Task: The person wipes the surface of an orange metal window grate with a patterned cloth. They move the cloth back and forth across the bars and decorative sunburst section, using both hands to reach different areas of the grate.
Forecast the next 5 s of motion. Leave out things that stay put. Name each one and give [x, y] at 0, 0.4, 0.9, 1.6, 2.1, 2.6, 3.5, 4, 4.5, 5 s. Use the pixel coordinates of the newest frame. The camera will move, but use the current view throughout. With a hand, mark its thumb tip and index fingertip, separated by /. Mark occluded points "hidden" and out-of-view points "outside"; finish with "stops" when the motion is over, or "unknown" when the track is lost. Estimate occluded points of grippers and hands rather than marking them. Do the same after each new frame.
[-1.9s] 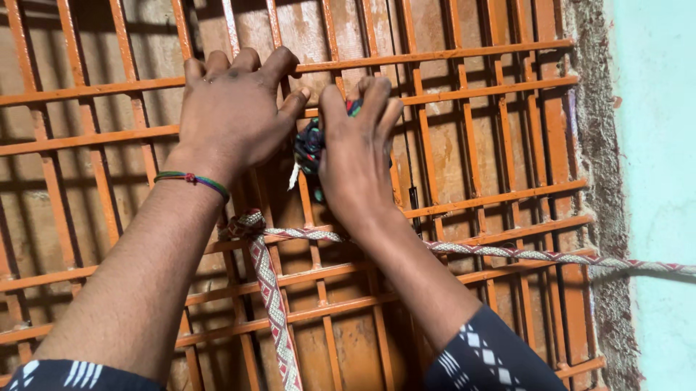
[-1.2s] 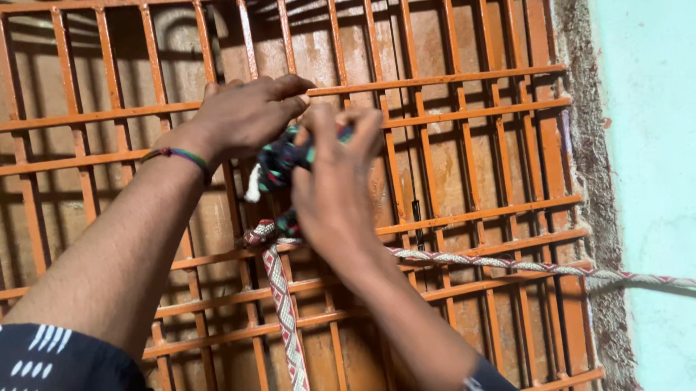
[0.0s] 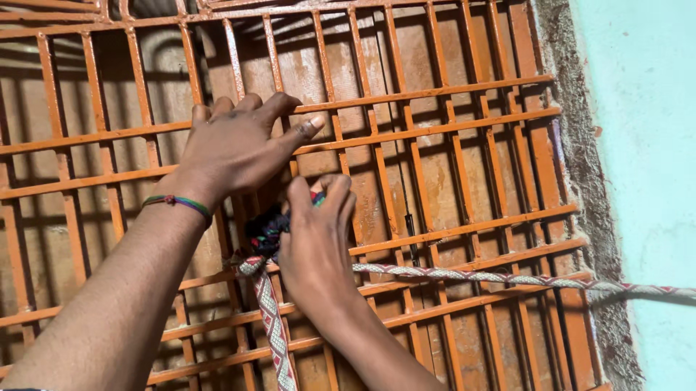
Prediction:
dark patterned cloth: [272, 226] [264, 221] [266, 202] [296, 181] [218, 142] [260, 191] [264, 225] [270, 204] [184, 179] [215, 213]
left hand: [312, 124]/[285, 99] [313, 122]/[283, 91] [312, 126]/[283, 96] [290, 102]/[268, 86] [210, 103]/[184, 91] [279, 210]/[254, 174] [274, 241]/[248, 207] [277, 221]/[259, 175] [205, 181]/[159, 162] [211, 223]/[200, 189]
right hand: [300, 241]/[294, 203] [298, 224]/[292, 194] [302, 204]/[299, 172] [301, 174]/[316, 137] [246, 166]/[226, 71] [330, 132]/[330, 100] stops

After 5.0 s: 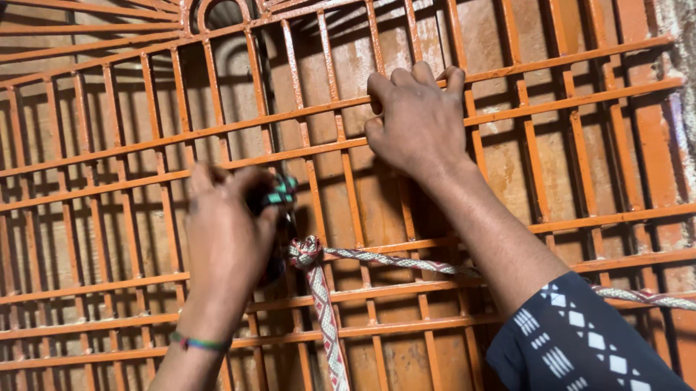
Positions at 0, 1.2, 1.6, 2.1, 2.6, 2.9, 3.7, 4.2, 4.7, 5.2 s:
dark patterned cloth: [274, 201] [285, 214] [281, 168] [285, 163] [292, 210] [279, 203] [264, 226] [256, 181] [265, 236] [256, 186]
left hand: [271, 210]/[261, 179] [292, 218]/[281, 193] [257, 145]/[226, 153] [256, 176]/[261, 147] [283, 226]/[273, 200] [290, 196]/[263, 181] [252, 239]/[242, 203] [223, 166]/[229, 153] [249, 246]/[229, 209] [248, 199]/[228, 171]

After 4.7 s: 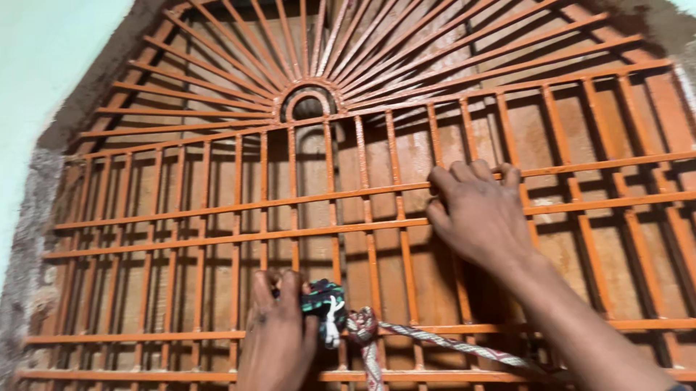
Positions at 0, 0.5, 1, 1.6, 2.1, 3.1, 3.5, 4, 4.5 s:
dark patterned cloth: [322, 304] [320, 256] [320, 285] [396, 185] [583, 187] [423, 179] [564, 159] [620, 142] [562, 162]
left hand: [306, 312]/[292, 275] [311, 267]/[299, 240] [311, 303]/[291, 258] [377, 187]/[403, 158] [566, 166]/[620, 153] [420, 207]/[442, 166] [550, 162]/[589, 145] [607, 153]/[670, 127] [536, 168]/[586, 153]
right hand: [437, 203]/[440, 177] [440, 202]/[441, 181] [441, 202]/[440, 174] [572, 173]/[586, 141] [593, 195]/[598, 165] [584, 186]/[584, 158] [613, 183]/[608, 143] [641, 175]/[659, 137] [611, 186]/[648, 146]

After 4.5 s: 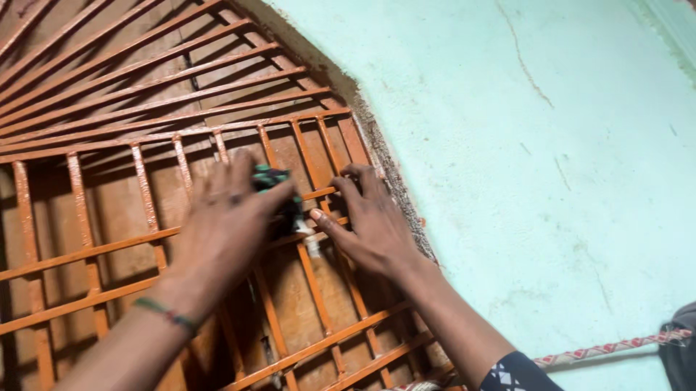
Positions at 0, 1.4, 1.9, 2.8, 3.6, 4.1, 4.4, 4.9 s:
dark patterned cloth: [276, 199] [373, 154] [273, 205] [312, 231] [382, 191] [325, 231] [281, 247] [198, 275]
left hand: [255, 208]/[294, 188] [368, 169]/[379, 149] [258, 234]/[276, 203] [318, 257]/[327, 225] [377, 210]/[375, 214] [298, 222]/[336, 213] [249, 250]/[292, 234] [170, 294]/[209, 262]
right hand: [314, 216]/[341, 178] [361, 196]/[375, 147] [343, 225]/[349, 175] [371, 210]/[364, 165] [375, 211]/[387, 162] [367, 208]/[366, 181] [362, 208]/[362, 185] [342, 216]/[353, 177]

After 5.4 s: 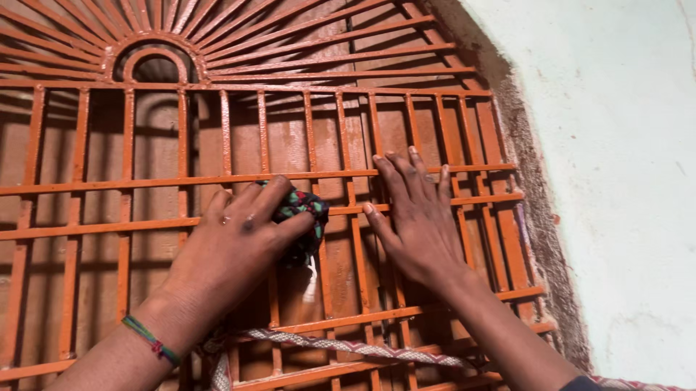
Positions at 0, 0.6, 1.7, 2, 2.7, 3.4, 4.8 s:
dark patterned cloth: [303, 220] [319, 215] [308, 218] [351, 215] [287, 226] [327, 230] [192, 239]
left hand: [274, 241]/[310, 215] [299, 229]/[327, 211] [290, 232]/[320, 214] [345, 215]/[365, 207] [274, 235]/[296, 220] [323, 222]/[339, 218] [187, 252]/[205, 230]
right hand: [365, 209]/[380, 155] [364, 212]/[380, 164] [369, 210]/[382, 163] [387, 201]/[382, 164] [391, 209]/[386, 168] [387, 203]/[386, 168] [318, 260]/[289, 184]

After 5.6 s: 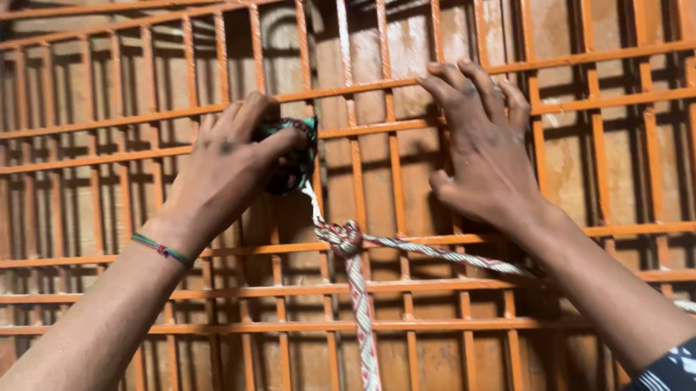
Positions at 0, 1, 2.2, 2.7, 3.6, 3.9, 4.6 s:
dark patterned cloth: [289, 152] [171, 161] [145, 165] [48, 177] [92, 158] [64, 162] outside
left hand: [276, 162]/[295, 142] [161, 175]/[180, 148] [134, 178]/[150, 156] [46, 185]/[48, 161] [85, 174]/[83, 150] [53, 181]/[61, 163] [43, 179]/[47, 156]

